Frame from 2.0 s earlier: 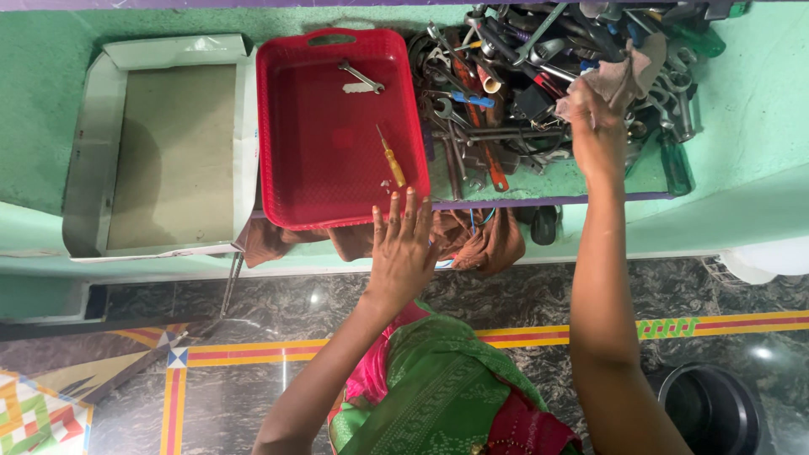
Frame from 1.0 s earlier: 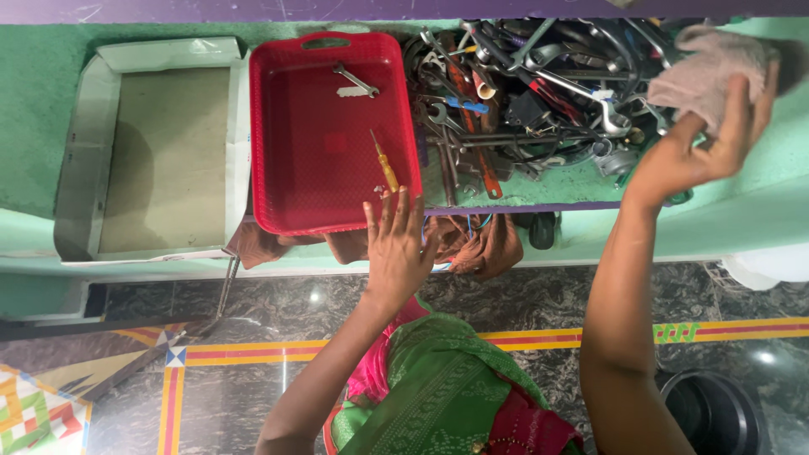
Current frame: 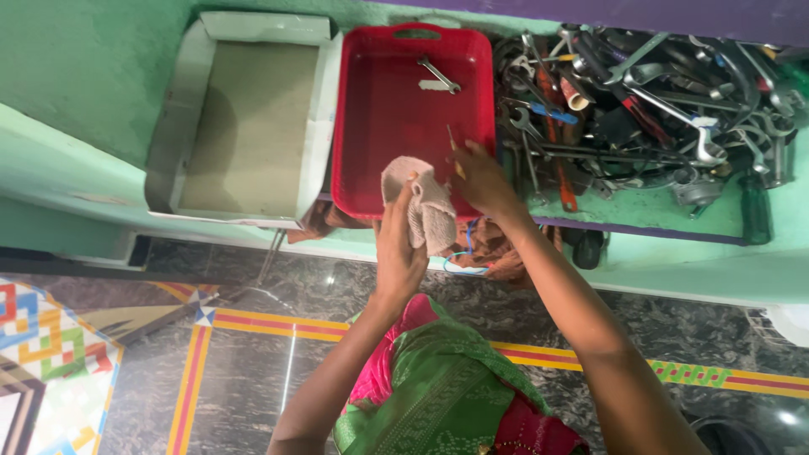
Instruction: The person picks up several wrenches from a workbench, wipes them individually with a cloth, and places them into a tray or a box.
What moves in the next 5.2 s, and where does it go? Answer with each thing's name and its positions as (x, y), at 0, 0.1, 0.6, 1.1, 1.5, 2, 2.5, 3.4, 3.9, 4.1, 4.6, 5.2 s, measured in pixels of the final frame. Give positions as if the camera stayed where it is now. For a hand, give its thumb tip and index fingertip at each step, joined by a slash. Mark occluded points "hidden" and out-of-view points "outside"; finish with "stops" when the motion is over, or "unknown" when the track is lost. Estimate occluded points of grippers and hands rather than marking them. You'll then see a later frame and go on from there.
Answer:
pink cloth: (421, 202) (418, 202) (409, 209) (413, 208) (406, 207) (406, 198) (418, 196) (403, 187) (379, 206) (378, 198) (382, 161) (366, 124)
yellow-handled screwdriver: (455, 154) (458, 148) (492, 93) (493, 103) (494, 112) stops
small silver wrench: (439, 75) (439, 75) (439, 75) (439, 75) (448, 82) (444, 119) (545, 100) hidden hidden hidden hidden hidden
red plastic tray: (415, 121) (415, 121) (425, 134) (427, 137) (430, 134) (420, 129) (434, 139) (428, 141) (428, 148) stops
left hand: (419, 236)/(409, 182) (418, 237)/(404, 182) (408, 235)/(395, 181) (403, 241)/(396, 178) (400, 242)/(390, 181) (402, 230)/(392, 174) (423, 211)/(404, 178) (404, 214)/(386, 191) (383, 244)/(386, 234) (380, 245)/(384, 237) (396, 241)/(383, 245) (399, 249)/(383, 243)
right hand: (450, 171)/(452, 154) (447, 181)/(450, 163) (496, 120)/(489, 106) (493, 109)/(486, 96) (454, 106)/(455, 89) (459, 134)/(461, 122) (545, 95)/(548, 90) (409, 206)/(404, 172) (394, 229)/(373, 215) (390, 214)/(367, 209) (397, 196)/(380, 178) (380, 151)/(359, 144)

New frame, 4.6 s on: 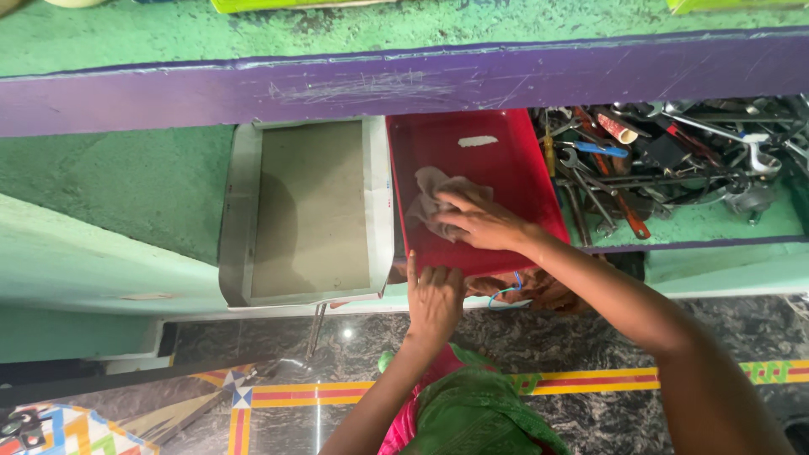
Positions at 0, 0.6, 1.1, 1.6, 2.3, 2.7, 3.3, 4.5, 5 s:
pink cloth: (441, 202) (416, 169) (435, 156) (486, 151) (452, 241) (496, 197) (452, 191) (428, 159) (476, 154)
left hand: (468, 277)/(454, 282) (468, 284)/(450, 280) (467, 284)/(446, 287) (476, 281)/(454, 276) (482, 276)/(461, 271) (481, 275)/(458, 270) (475, 275)/(462, 262) (483, 272)/(453, 261) (489, 278)/(456, 250)
right hand: (455, 232)/(438, 219) (428, 192)/(408, 188) (452, 155)/(428, 139) (489, 170)/(478, 140) (465, 245)/(453, 235) (501, 221)/(491, 196) (464, 221)/(432, 191) (412, 168)/(399, 137) (467, 161)/(466, 132)

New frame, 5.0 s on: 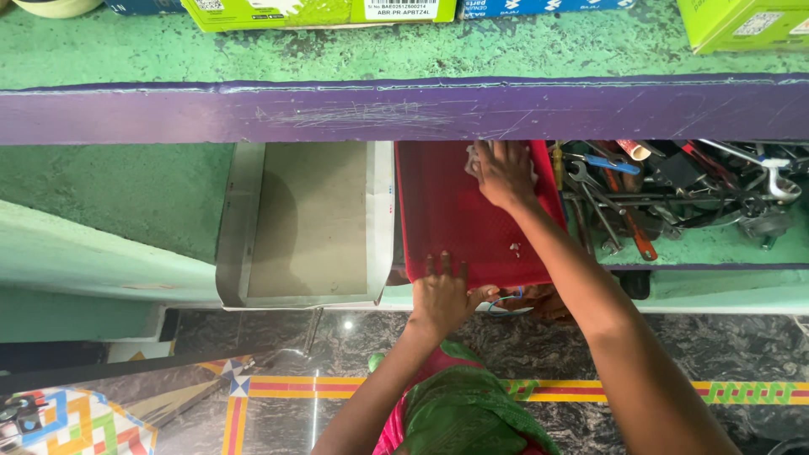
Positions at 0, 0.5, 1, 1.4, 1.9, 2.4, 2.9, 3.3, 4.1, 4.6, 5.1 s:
pink cloth: (487, 162) (481, 212) (471, 181) (457, 180) (468, 225) (503, 226) (470, 212) (342, 233) (314, 201) stops
left hand: (494, 290)/(461, 259) (499, 296)/(457, 260) (497, 304)/(465, 256) (499, 301)/(461, 270) (488, 283)/(471, 283) (493, 291)/(473, 291) (451, 306)/(445, 266) (366, 317)/(351, 286) (374, 298)/(345, 270) (366, 273)/(335, 249) (369, 271)/(340, 251)
right hand: (477, 168)/(478, 140) (462, 243)/(457, 200) (449, 188)/(445, 155) (452, 212)/(435, 171) (474, 256)/(440, 229) (526, 255)/(473, 230) (478, 225)/(460, 216) (349, 257)/(316, 223) (323, 217)/(291, 202) (328, 213)/(297, 194) (322, 217)/(295, 193)

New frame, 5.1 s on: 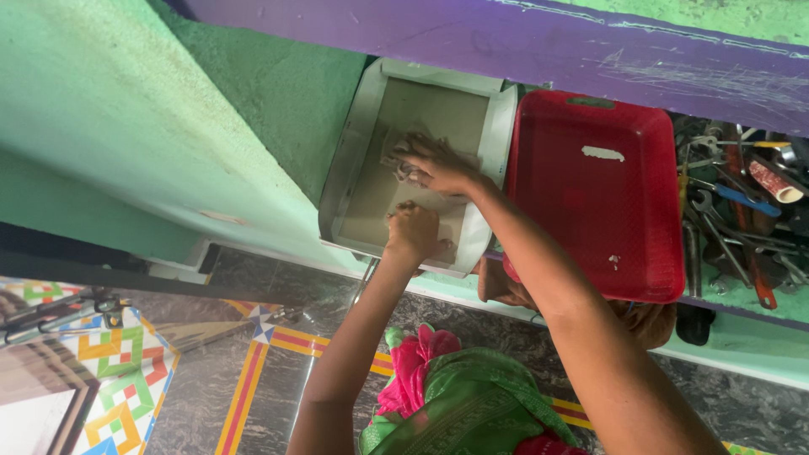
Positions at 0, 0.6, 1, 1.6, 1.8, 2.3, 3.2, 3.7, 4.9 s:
pink cloth: (412, 159) (414, 158) (416, 157) (414, 143) (418, 135) (425, 128) (386, 191) (412, 216) (682, 245)
left hand: (449, 247)/(425, 220) (452, 245)/(429, 222) (456, 247)/(431, 225) (453, 253)/(427, 232) (453, 252)/(430, 232) (454, 251)/(431, 235) (439, 228)/(426, 223) (443, 268)/(381, 200) (563, 256)/(514, 206)
right hand: (414, 183)/(396, 152) (413, 183)/(398, 154) (415, 181)/(401, 152) (417, 169)/(403, 139) (419, 162)/(405, 128) (413, 137)/(406, 107) (410, 202)/(385, 204) (442, 226)/(408, 228) (728, 273)/(704, 264)

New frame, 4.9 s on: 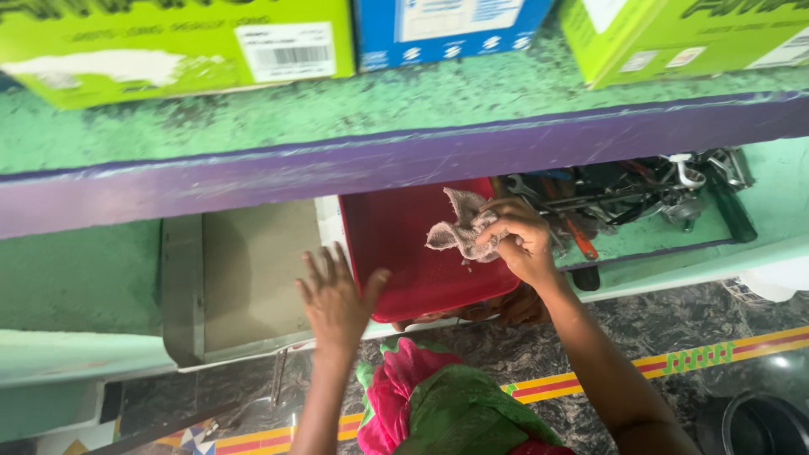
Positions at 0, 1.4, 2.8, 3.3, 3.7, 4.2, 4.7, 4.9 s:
pink cloth: (465, 227) (472, 257) (450, 275) (454, 275) (455, 279) (470, 298) (502, 289) (546, 309)
red plastic tray: (427, 234) hidden (415, 256) (415, 255) (414, 259) (410, 253) (404, 251) (403, 248)
right hand: (505, 236)/(483, 237) (493, 293)/(467, 271) (459, 305)/(446, 281) (463, 303)/(454, 280) (464, 306)/(454, 283) (464, 312)/(473, 297) (538, 289)/(525, 285) (599, 318)/(583, 303)

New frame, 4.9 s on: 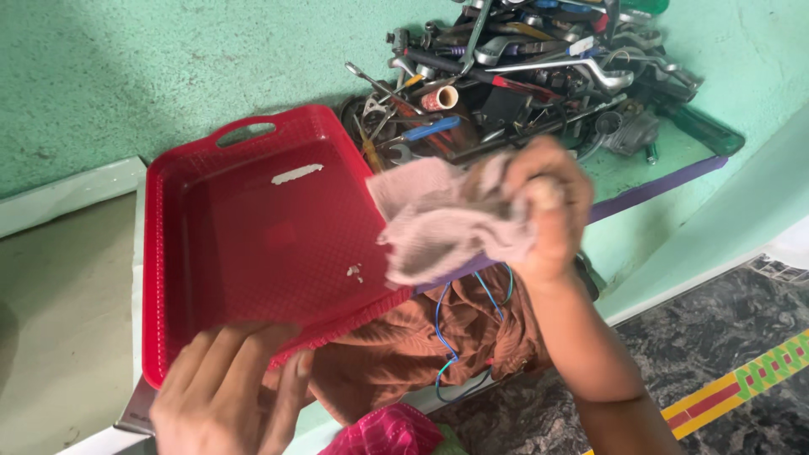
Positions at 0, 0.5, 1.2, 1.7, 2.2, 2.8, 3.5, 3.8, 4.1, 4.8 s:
pink cloth: (449, 221) (624, 195) (585, 191) (590, 192) (590, 194) (597, 193) (599, 132) (628, 109) (651, 102) (616, 153)
long silver offset ring wrench: (552, 66) (552, 66) (565, 60) (565, 64) (567, 58) (591, 43) (585, 25) (576, 23) (582, 4) hidden
small blue and white piece: (582, 47) (582, 47) (582, 47) (582, 47) (582, 47) (582, 47) (582, 47) (622, 13) outside (613, 41)
left hand: (306, 342)/(287, 329) (433, 231)/(434, 209) (535, 67)/(540, 68) (538, 67)/(546, 58) (539, 68)/(546, 52) (548, 49)/(556, 36) (532, 50)/(548, 24) (530, 44)/(545, 22) (537, 28)/(546, 7) outside
right hand: (537, 191)/(511, 192) (706, 152)/(692, 162) (552, 167)/(560, 163) (553, 171)/(560, 165) (554, 173)/(559, 168) (559, 174)/(563, 169) (625, 99)/(687, 16) (630, 57)/outside (641, 49)/outside (604, 116)/(644, 15)

